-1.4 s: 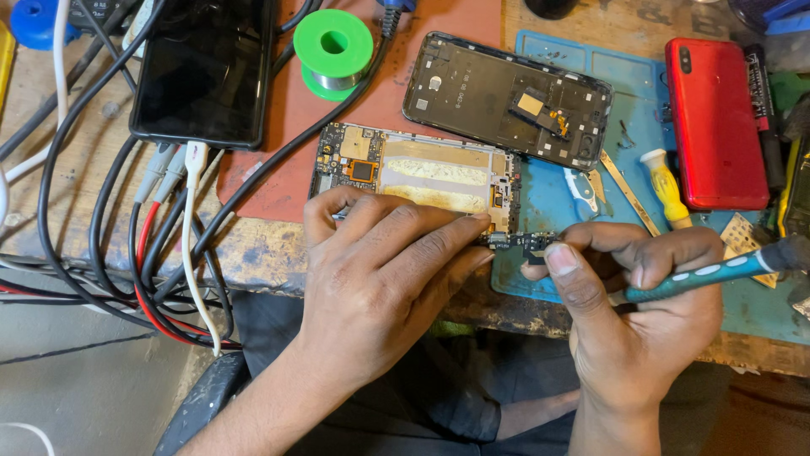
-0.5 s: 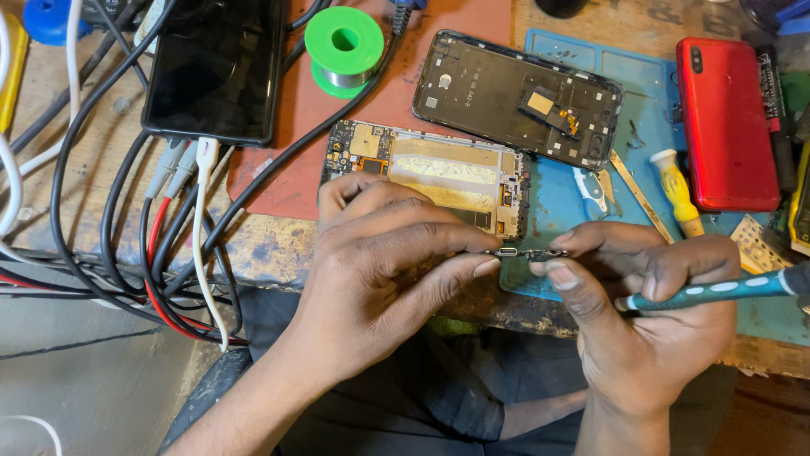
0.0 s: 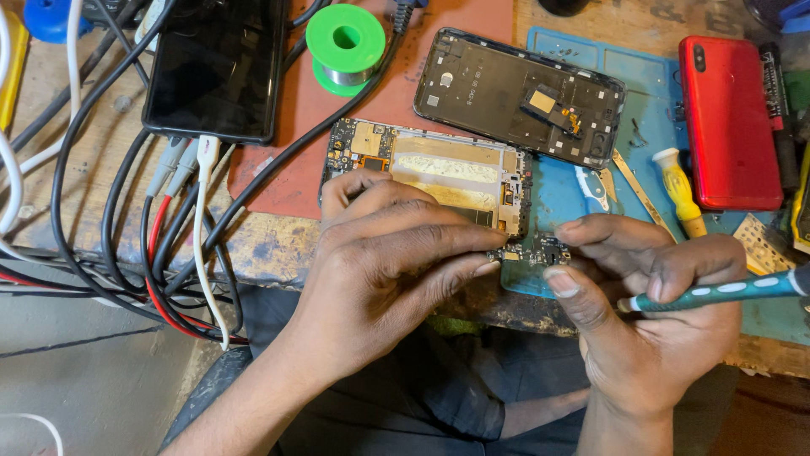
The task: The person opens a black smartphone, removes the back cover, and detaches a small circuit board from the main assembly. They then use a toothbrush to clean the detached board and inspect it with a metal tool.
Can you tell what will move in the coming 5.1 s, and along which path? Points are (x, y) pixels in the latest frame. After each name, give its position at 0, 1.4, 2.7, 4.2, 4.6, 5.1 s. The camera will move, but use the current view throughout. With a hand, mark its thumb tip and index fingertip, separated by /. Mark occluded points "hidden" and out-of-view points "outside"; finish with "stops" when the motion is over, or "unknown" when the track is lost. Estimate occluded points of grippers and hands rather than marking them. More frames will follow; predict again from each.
teal screwdriver with black cap: (721, 291) (718, 299) (717, 269) (717, 278) (714, 281) (702, 283)
left hand: (483, 273)/(492, 238) (488, 275)/(491, 237) (500, 279)/(496, 258) (507, 279)/(506, 220) (500, 271)/(500, 231) (498, 278)/(501, 232)
right hand: (564, 271)/(662, 280) (564, 264)/(665, 276) (574, 268)/(658, 273) (566, 273)/(660, 272) (564, 270)/(658, 269) (556, 273)/(651, 261)

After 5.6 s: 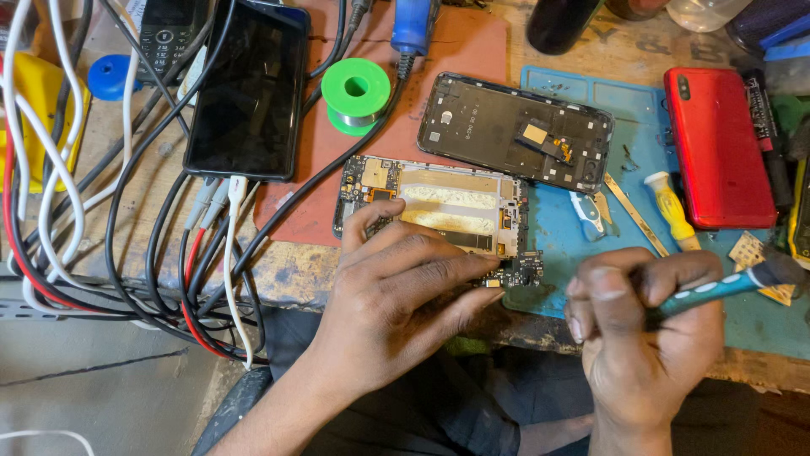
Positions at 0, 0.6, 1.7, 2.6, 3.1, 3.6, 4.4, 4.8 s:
small black circuit board: (516, 272) (518, 278) (430, 304) (436, 295) (427, 291) (426, 285) stops
teal screwdriver with black cap: (702, 291) (674, 305) (659, 245) (660, 171) stops
white and blue toothbrush: (587, 210) (587, 210) (587, 210) (587, 210) (644, 207) (673, 212) (541, 379) (517, 368)
black phone back cover: (516, 132) (516, 132) (516, 132) (516, 132) (510, 142) (503, 145) stops
left hand: (489, 301)/(488, 261) (492, 306)/(492, 267) (403, 320)/(406, 257) (447, 323)/(423, 262) (449, 334)/(409, 291) (429, 316)/(422, 299) stops
right hand: (601, 276)/(646, 298) (554, 298)/(625, 305) (646, 286)/(664, 258) (578, 234)/(616, 216) (649, 247)/(671, 239) (675, 248)/(701, 253) (580, 432)/(579, 392) (524, 383)/(527, 346)

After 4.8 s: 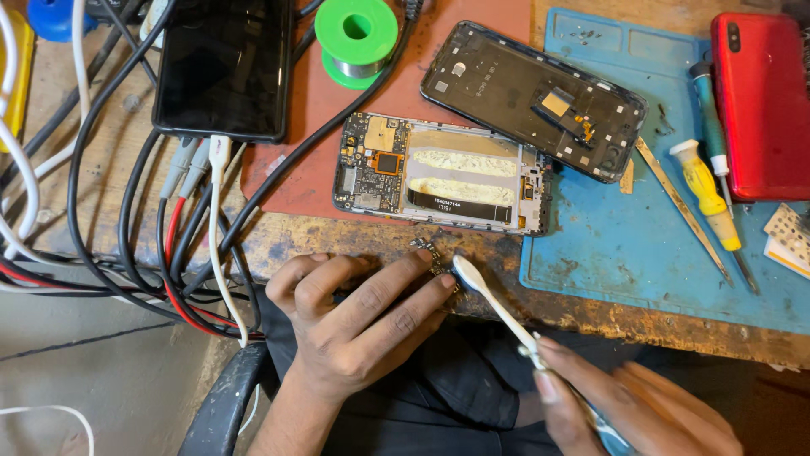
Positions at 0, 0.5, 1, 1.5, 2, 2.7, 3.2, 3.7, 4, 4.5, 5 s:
small black circuit board: (439, 262) (431, 262) (434, 265) (436, 268) (434, 269) (431, 272) (437, 277) (433, 273) (446, 274) (441, 273) (452, 278)
white and blue toothbrush: (537, 352) (532, 348) (526, 334) (556, 360) (526, 335) (516, 357) (520, 355) (516, 357) (534, 346) (511, 362) (540, 344)
left hand: (442, 298)/(444, 278) (437, 295)/(439, 277) (442, 297)/(441, 280) (435, 299)/(436, 283) (437, 303)/(439, 284) (433, 296)/(427, 280) (436, 296)/(429, 284) (434, 297)/(427, 285) (439, 298)/(434, 283) stops
right hand: (550, 373)/(555, 333) (561, 379)/(566, 349) (539, 356)/(551, 317) (551, 367)/(551, 330) (540, 362)/(554, 323) (520, 383)/(526, 348) (530, 367)/(537, 334) (524, 369)/(531, 334) (545, 366)/(551, 334) (514, 366)/(522, 329) (542, 364)/(553, 336)

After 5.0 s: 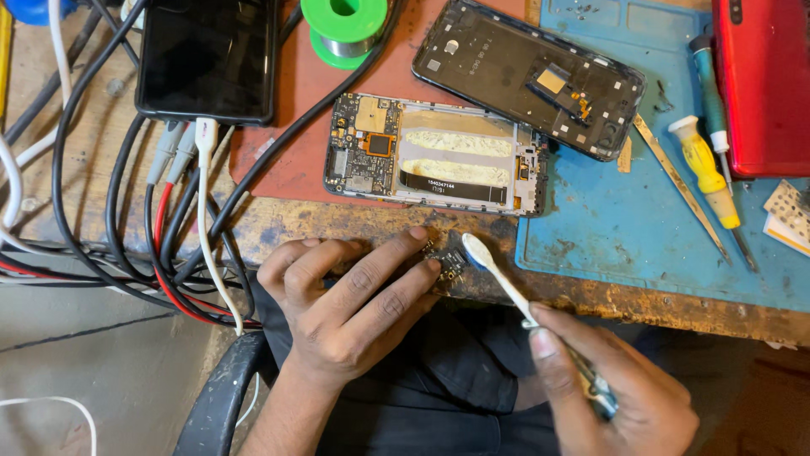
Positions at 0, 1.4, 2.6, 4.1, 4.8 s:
small black circuit board: (444, 258) (434, 264) (452, 320) (408, 226) (410, 237)
white and blue toothbrush: (535, 324) (527, 323) (565, 379) (562, 230) (552, 282)
left hand: (438, 281)/(430, 262) (423, 284)/(420, 270) (434, 341)/(434, 325) (379, 248)/(401, 231) (418, 286)/(403, 271)
right hand: (537, 345)/(549, 316) (548, 348)/(553, 312) (578, 403)/(576, 361) (591, 251)/(609, 224) (561, 290)/(577, 260)

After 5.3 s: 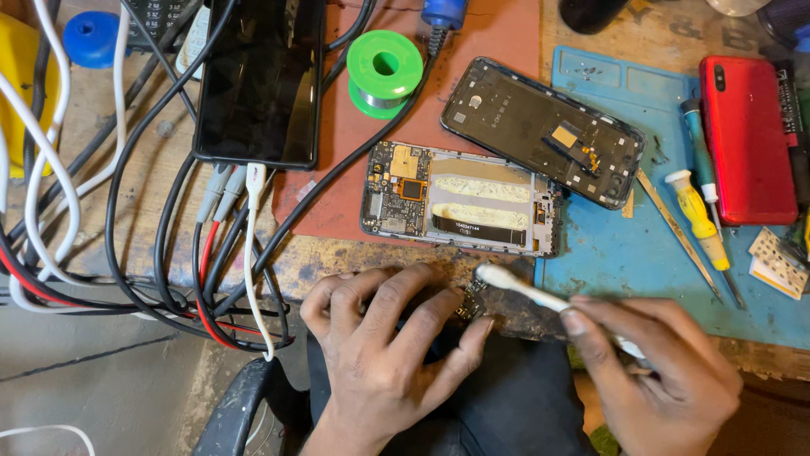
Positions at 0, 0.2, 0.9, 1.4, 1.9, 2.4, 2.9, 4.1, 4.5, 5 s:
white and blue toothbrush: (570, 310) (563, 319) (569, 322) (601, 318) (580, 332) (582, 319) (582, 318) (552, 344) (576, 338) (563, 341)
left hand: (483, 327)/(449, 298) (477, 325)/(447, 298) (476, 325)/(447, 298) (478, 324)/(449, 293) (471, 310)/(434, 273) (470, 320)/(447, 280) (470, 322)/(448, 285) stops
right hand: (579, 313)/(596, 292) (570, 323)/(579, 301) (577, 338)/(590, 320) (607, 332)/(629, 316) (587, 344)/(607, 333) (587, 339)/(606, 322) (588, 337)/(601, 324) (558, 349)/(574, 333) (575, 336)/(591, 320) (571, 345)/(587, 325)

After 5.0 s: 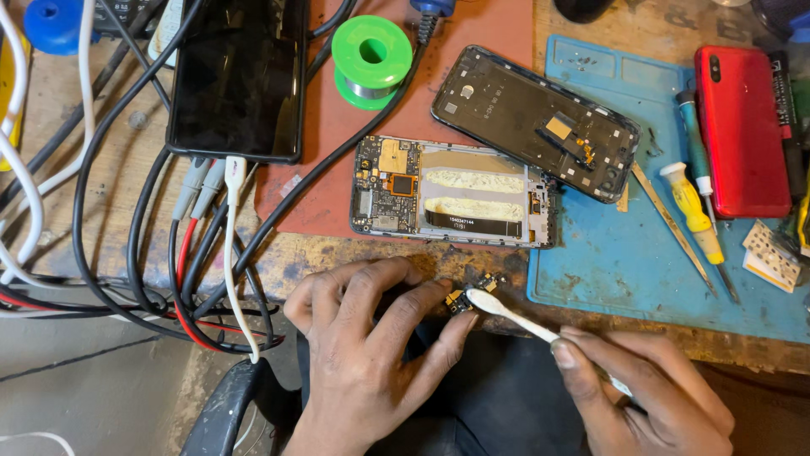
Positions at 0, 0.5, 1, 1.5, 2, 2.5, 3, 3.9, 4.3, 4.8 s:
white and blue toothbrush: (558, 341) (558, 340) (595, 326) (607, 333) (599, 439) (545, 415) (573, 397) (691, 419) (666, 402) (551, 358)
right hand: (567, 344)/(583, 324) (561, 343)/(575, 326) (593, 333)/(606, 323) (611, 345)/(630, 338) (587, 416)/(584, 393) (485, 380)/(530, 379) (508, 357)/(549, 359) (641, 403)/(645, 385) (667, 382)/(620, 359) (548, 366)/(556, 322)

